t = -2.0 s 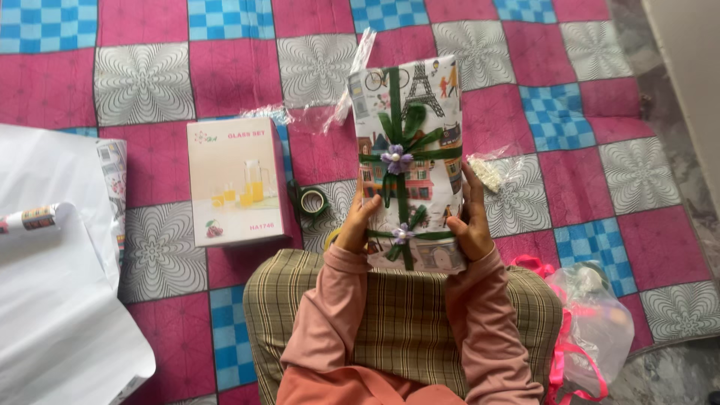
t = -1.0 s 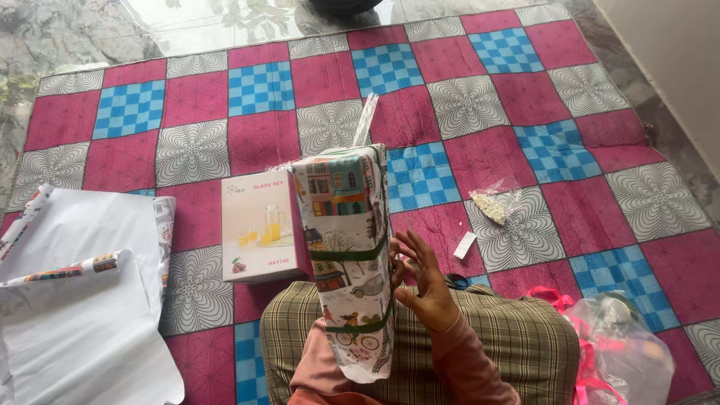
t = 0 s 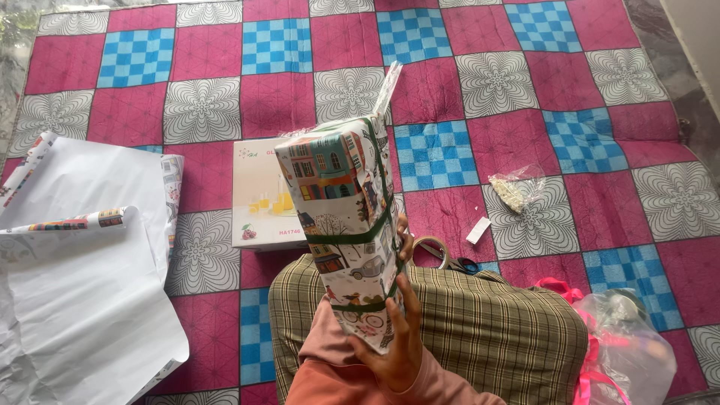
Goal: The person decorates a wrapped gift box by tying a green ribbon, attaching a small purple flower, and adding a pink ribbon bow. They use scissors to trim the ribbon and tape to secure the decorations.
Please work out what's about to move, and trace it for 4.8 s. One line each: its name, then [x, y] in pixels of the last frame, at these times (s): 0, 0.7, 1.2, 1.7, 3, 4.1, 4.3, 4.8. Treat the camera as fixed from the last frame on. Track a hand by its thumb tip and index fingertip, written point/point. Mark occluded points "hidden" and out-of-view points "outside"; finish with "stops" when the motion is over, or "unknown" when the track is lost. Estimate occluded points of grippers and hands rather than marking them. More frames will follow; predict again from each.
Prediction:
wrapped gift box with green ribbon: [343, 234] [410, 201] [442, 213] [448, 205] [436, 201] [420, 176] [421, 171] [428, 172]
left hand: [383, 228]/[375, 202] [394, 236]/[373, 197] [423, 237]/[410, 195] [410, 229]/[399, 194] [394, 209]/[396, 192] [406, 192]/[394, 173] [402, 188]/[389, 174] [362, 187]/[360, 190]
right hand: [350, 336]/[391, 299] [429, 276]/[465, 217] [459, 238]/[439, 215] [472, 224]/[442, 204] [455, 230]/[472, 198] [441, 185]/[453, 176] [440, 180]/[455, 164] [475, 238]/[478, 237]

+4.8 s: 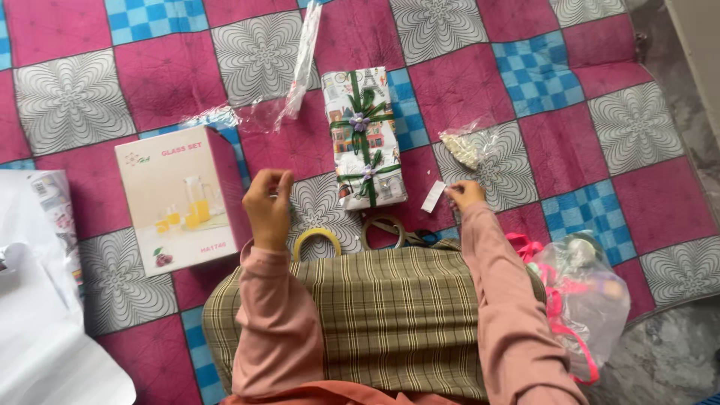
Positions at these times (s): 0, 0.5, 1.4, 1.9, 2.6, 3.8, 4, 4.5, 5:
small white adhesive strip: [433, 196] [426, 176] hidden hidden hidden hidden hidden hidden hidden
small clear packet of white beads: [467, 147] [467, 147] [467, 147] [467, 147] [467, 147] [493, 142] [492, 142] [493, 140] [487, 137]
left hand: [285, 174]/[285, 176] [343, 181]/[340, 167] [394, 181]/[395, 172] [396, 183]/[394, 179] [396, 181]/[390, 185] [352, 163]/[345, 153] [354, 162]/[346, 155] [351, 162]/[343, 158] [352, 166]/[345, 163]
right hand: [440, 188]/[444, 184] [435, 167]/[438, 155] [406, 184]/[406, 176] [404, 186]/[407, 178] [406, 190]/[399, 192] [496, 141]/[511, 127] [488, 142]/[511, 131] [513, 134]/[524, 127] [428, 140]/[432, 134]

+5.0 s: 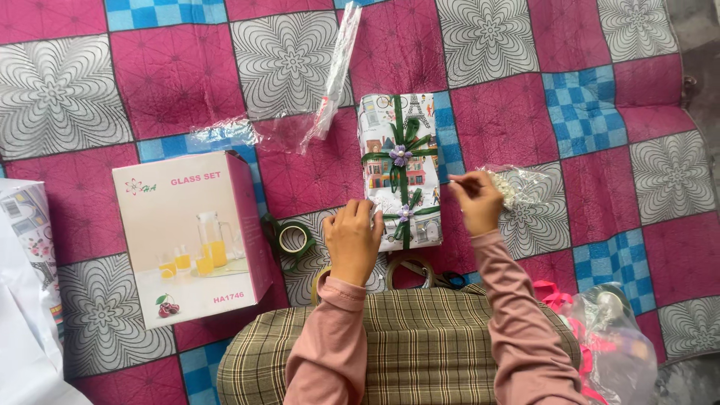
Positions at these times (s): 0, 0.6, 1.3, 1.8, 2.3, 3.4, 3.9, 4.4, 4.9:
small white adhesive strip: hidden hidden hidden hidden hidden hidden [351, 241] [368, 247] [421, 256]
left hand: [379, 212]/[371, 207] [382, 213]/[373, 205] [383, 214]/[375, 208] [384, 214]/[376, 208] [387, 214]/[378, 207] [359, 227]/[356, 193] [343, 228]/[344, 214] [368, 233]/[366, 208] [422, 240]/[422, 215]
right hand: [453, 184]/[459, 180] [418, 189]/[421, 181] [432, 179]/[440, 175] [431, 179]/[441, 174] [432, 181]/[434, 175] [461, 224]/[466, 215] [479, 207]/[486, 201] [448, 225]/[454, 216] [433, 237]/[439, 227]

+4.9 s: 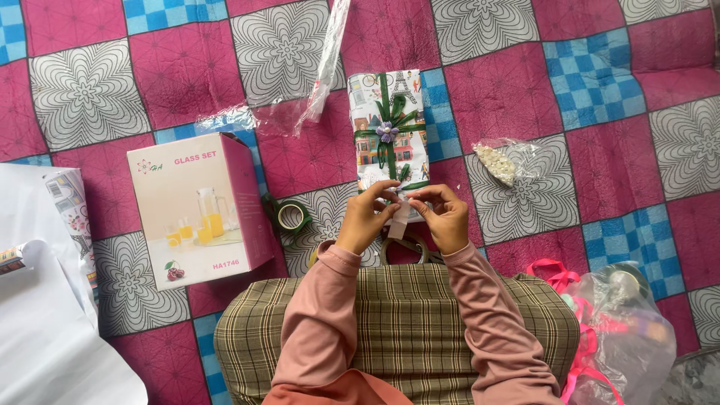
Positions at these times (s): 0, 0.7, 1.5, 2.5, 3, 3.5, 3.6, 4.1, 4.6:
small white adhesive strip: [399, 222] [432, 208] [448, 196] stops
left hand: [400, 207]/[398, 183] [405, 212]/[401, 173] [395, 196]/[394, 173] [386, 188]/[385, 170] [387, 189]/[387, 173] [388, 187]/[389, 172] [388, 187]/[389, 172] [388, 190]/[390, 176] [376, 195]/[378, 180]
right hand: [412, 204]/[417, 194] [447, 189]/[452, 182] [461, 181]/[466, 178] [459, 191]/[461, 191] [459, 191]/[467, 192] [465, 191]/[465, 192] [465, 189]/[466, 189] [467, 187]/[474, 184] [466, 185]/[476, 180]

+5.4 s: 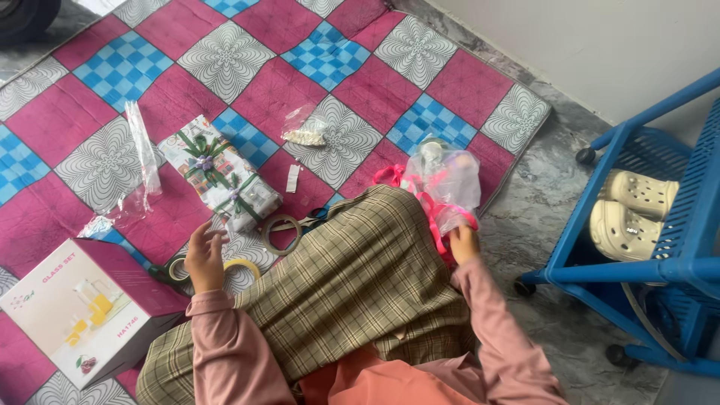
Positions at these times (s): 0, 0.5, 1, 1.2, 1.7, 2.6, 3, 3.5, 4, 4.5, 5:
translucent plastic bag of craft supplies: [443, 183] [446, 182] [439, 180] [432, 179] [430, 172] [429, 157] stops
tangled bunch of bright pink ribbon: [432, 216] [432, 216] [431, 217] [429, 220] [451, 210] [450, 232] [456, 234] [461, 232] [467, 218] [465, 217] [462, 230]
pale pink pipe cleaner: hidden hidden hidden hidden hidden [482, 213] [503, 218] [495, 195] [559, 193] [519, 192] [506, 202]
left hand: [218, 235]/[209, 222] [220, 238]/[218, 227] [223, 238]/[220, 227] [222, 236]/[219, 224] [465, 235]/[475, 219] [415, 204]/[419, 185] [414, 202]/[415, 187] [436, 235]/[448, 199] [422, 211]/[430, 189] [431, 211]/[442, 183] [465, 220]/[467, 206]
right hand: [449, 221]/[447, 212] [439, 149]/[445, 145] [419, 193]/[430, 159] [414, 203]/[427, 157] [431, 143]/[422, 159] [486, 228]/[477, 213] [499, 226]/[502, 216] [490, 208]/[500, 196] [586, 204]/[594, 195] [521, 195]/[524, 188] [544, 173]/[524, 182]

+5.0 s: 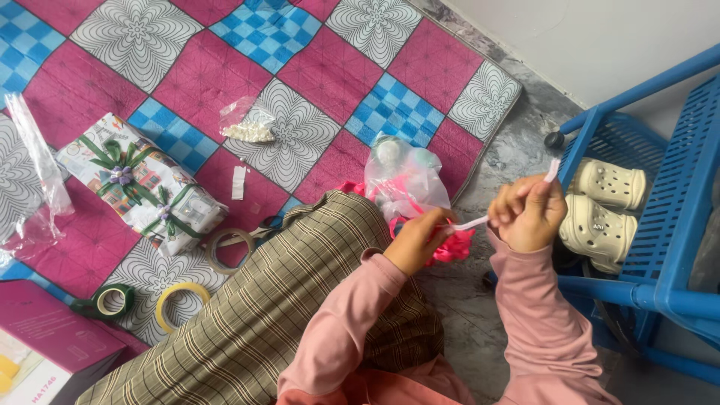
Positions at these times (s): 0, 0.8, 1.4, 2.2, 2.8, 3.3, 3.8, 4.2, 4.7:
tangled bunch of bright pink ribbon: [446, 239] [413, 168] stops
pale pink pipe cleaner: [495, 216] [206, 206] [159, 206] [161, 202] [154, 203] [169, 231] [176, 232] [170, 206] [158, 206]
left hand: [449, 233]/[450, 217] [203, 232]/[185, 207] [156, 216]/[148, 210] [152, 221]/[143, 207] [142, 212]/[133, 212] [152, 210]/[158, 207] [145, 213]/[148, 206] [154, 209]/[156, 207] [157, 208]/[156, 208]
right hand: [541, 187]/[517, 195] [211, 189]/[219, 180] [160, 207]/[155, 202] [173, 201]/[169, 195] [163, 202]/[158, 197] [153, 206]/[138, 199] [170, 203]/[158, 198] [161, 202]/[157, 195] [163, 207]/[155, 201]

